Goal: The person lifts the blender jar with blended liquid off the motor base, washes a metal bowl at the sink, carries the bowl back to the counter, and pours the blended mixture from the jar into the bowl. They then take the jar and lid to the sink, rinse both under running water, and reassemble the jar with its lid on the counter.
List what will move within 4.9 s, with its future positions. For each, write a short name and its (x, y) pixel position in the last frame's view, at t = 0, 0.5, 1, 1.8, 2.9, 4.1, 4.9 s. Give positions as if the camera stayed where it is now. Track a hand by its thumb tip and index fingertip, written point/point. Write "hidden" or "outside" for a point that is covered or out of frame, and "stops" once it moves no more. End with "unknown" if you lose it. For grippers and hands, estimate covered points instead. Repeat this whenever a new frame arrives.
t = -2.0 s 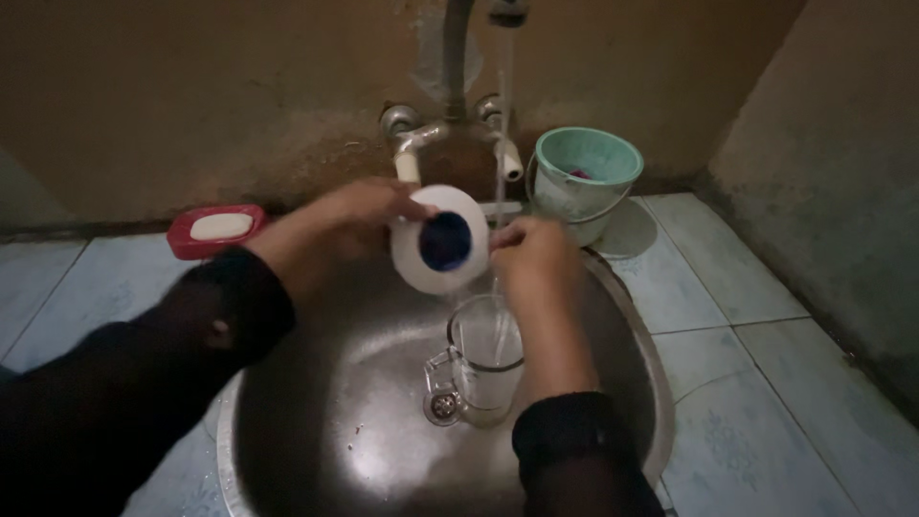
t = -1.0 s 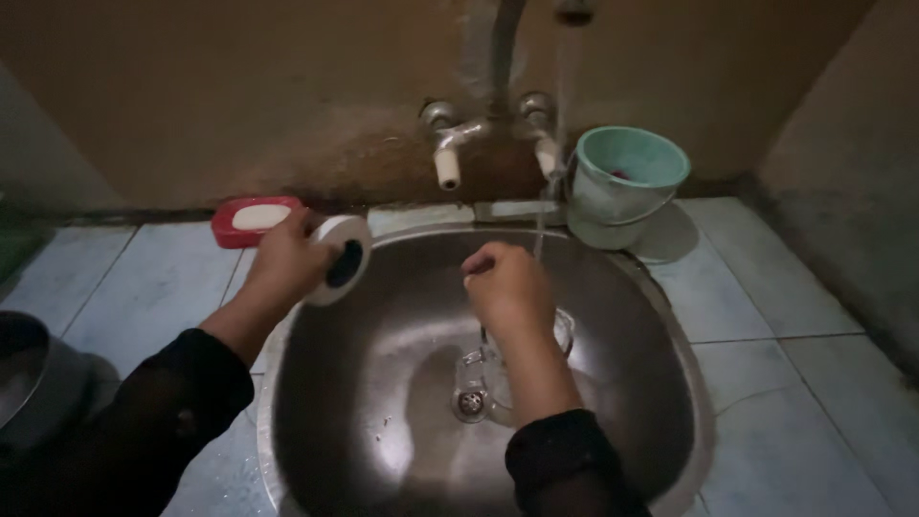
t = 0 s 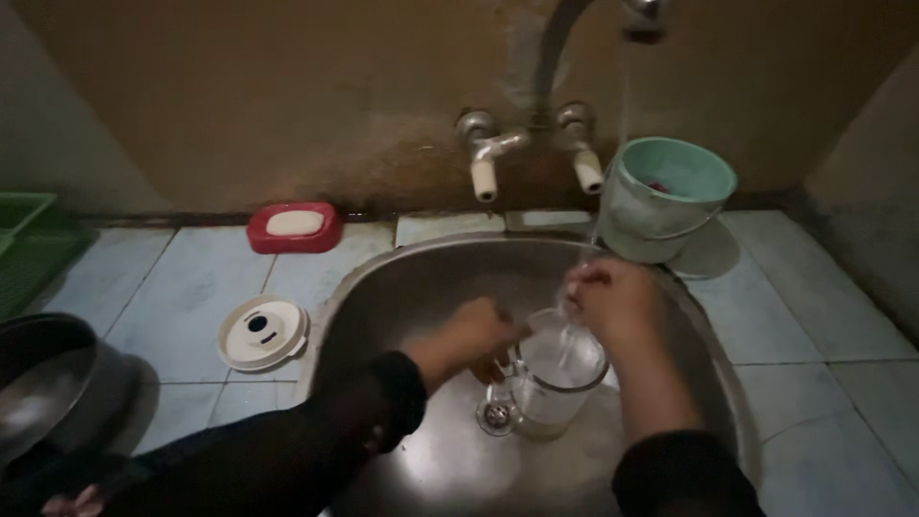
clear blender jar with cream base: (554, 371) (557, 370) (565, 386) (561, 368) (566, 368) (417, 328) (534, 339)
left hand: (530, 328)/(508, 337) (528, 337)/(524, 335) (553, 335)/(542, 330) (542, 315)/(536, 310) (531, 342)/(532, 377) (509, 360)/(481, 363) (519, 303)/(495, 316)
right hand: (573, 284)/(567, 277) (593, 310)/(589, 297) (592, 341)/(602, 342) (600, 321)/(602, 320) (610, 354)/(607, 365) (557, 299)/(552, 291) (535, 373)/(521, 351)

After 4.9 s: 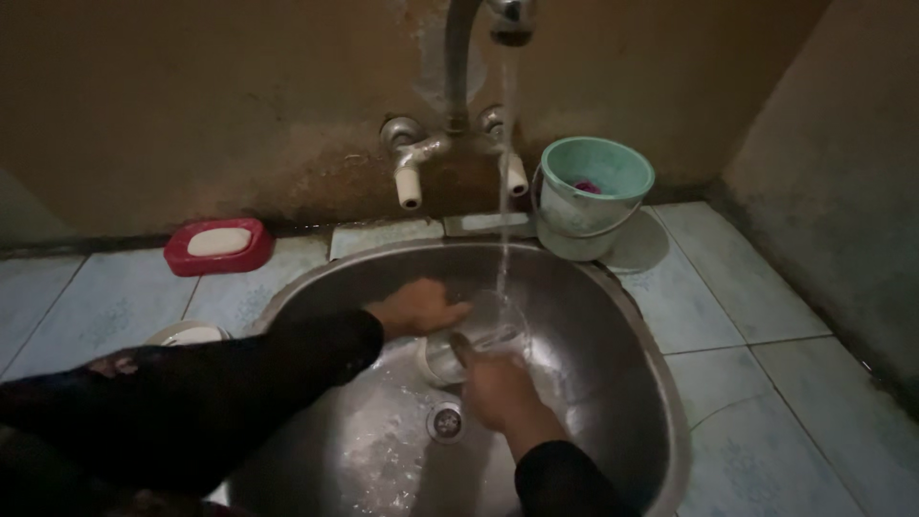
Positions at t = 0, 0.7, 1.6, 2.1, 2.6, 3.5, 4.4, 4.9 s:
clear blender jar with cream base: (474, 345) (490, 326) (493, 334) (493, 340) (470, 349) (465, 350) (472, 334) (461, 359)
left hand: (462, 309)/(440, 324) (472, 324)/(458, 294) (440, 174)/(384, 166) (429, 170)/(426, 178) (480, 304)/(489, 292) (457, 317)/(439, 319) (467, 301)/(471, 288) (483, 311)/(479, 306)
right hand: (478, 379)/(465, 358) (459, 358)/(461, 354) (480, 367)/(481, 349) (479, 368)/(481, 355) (482, 366)/(465, 351) (437, 367)/(434, 363) (458, 328)/(457, 332) (490, 309)/(482, 308)

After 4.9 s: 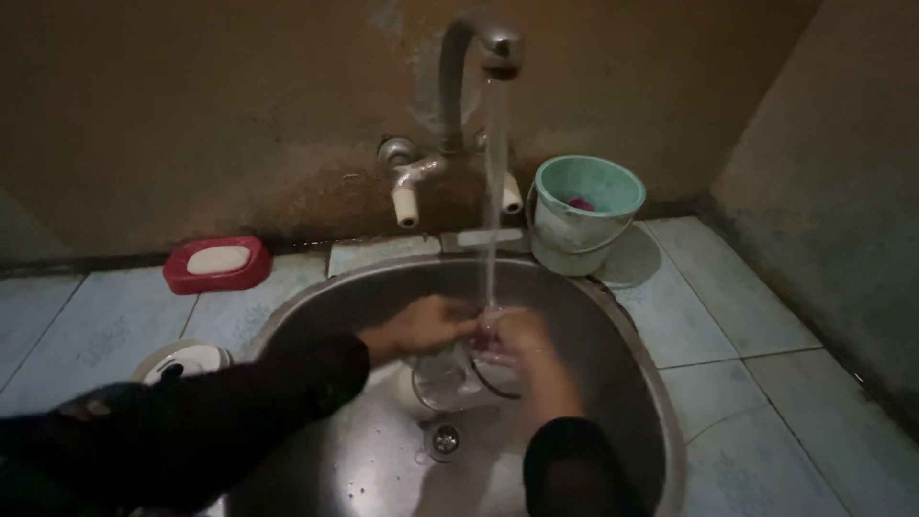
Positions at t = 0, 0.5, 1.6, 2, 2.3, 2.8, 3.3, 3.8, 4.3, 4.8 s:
clear blender jar with cream base: (459, 373) (387, 373) (476, 375) (473, 342) (471, 359) (466, 340) (484, 369) (375, 405) (370, 436) (362, 440)
left hand: (480, 326)/(477, 320) (464, 400)/(447, 374) (462, 345)/(464, 331) (454, 298)/(461, 276) (476, 322)/(498, 299) (462, 305)/(468, 281) (478, 308)/(472, 313) (439, 330)/(437, 328) (404, 325)/(407, 323) (413, 295)/(403, 300)
right hand: (488, 323)/(480, 322) (499, 313)/(492, 313) (490, 291)/(482, 291) (465, 335)/(470, 333) (467, 355)/(469, 352) (447, 341)/(446, 340) (473, 335)/(487, 321) (458, 380)/(444, 391) (464, 410)/(449, 426) (454, 378)/(444, 401)

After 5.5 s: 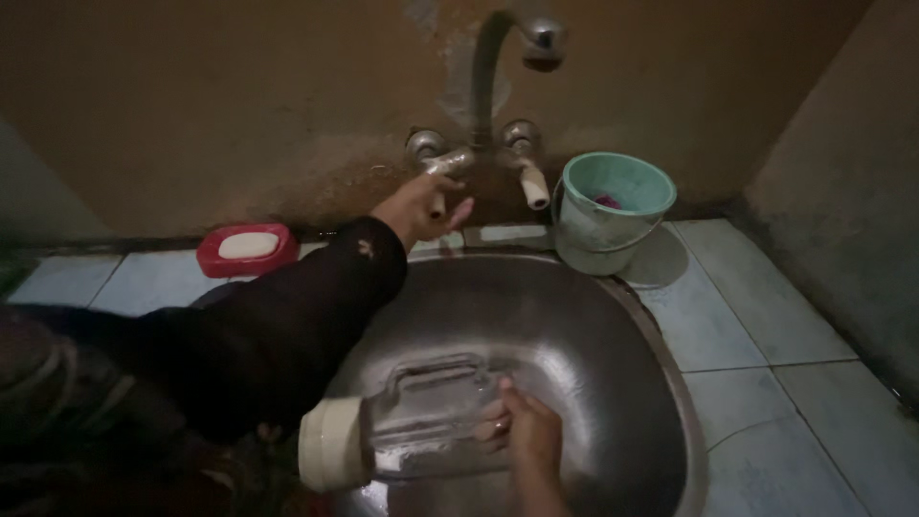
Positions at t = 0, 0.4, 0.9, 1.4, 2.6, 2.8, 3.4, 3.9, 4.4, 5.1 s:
white blender lid with blue center: hidden hidden hidden hidden (341, 201) hidden hidden hidden outside hidden
clear blender jar with cream base: (411, 429) (437, 401) (441, 366) (436, 352) (460, 293) (455, 300) (465, 316) (414, 313) (136, 493) outside
left hand: (458, 188)/(454, 193) (461, 175)/(451, 184) (360, 278)/(336, 266) (275, 329)/(254, 313) (355, 197)/(368, 206) (370, 214)/(383, 222) (362, 233)/(383, 239) (283, 259)/(318, 267) (131, 407)/(159, 402) outside
right hand: (505, 381)/(492, 399) (553, 398)/(532, 421) (556, 396)/(536, 409) (547, 393)/(533, 403) (555, 359)/(536, 375) (552, 357)/(533, 380) (553, 367)/(533, 383) (518, 333)/(510, 349) (155, 410)/(191, 431) unknown

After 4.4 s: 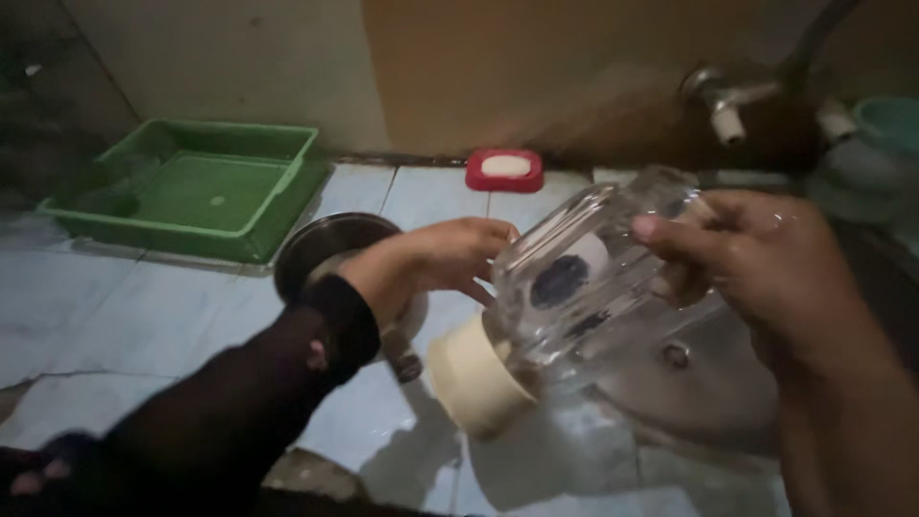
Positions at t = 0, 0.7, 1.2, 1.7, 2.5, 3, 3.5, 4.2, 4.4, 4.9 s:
white blender lid with blue center: (564, 276) (289, 453) outside hidden hidden hidden hidden hidden hidden hidden
clear blender jar with cream base: (560, 309) outside outside hidden hidden hidden hidden hidden hidden hidden
left hand: (518, 257)/(525, 260) (262, 462)/(282, 451) outside unknown
right hand: (646, 231)/(666, 251) outside outside unknown

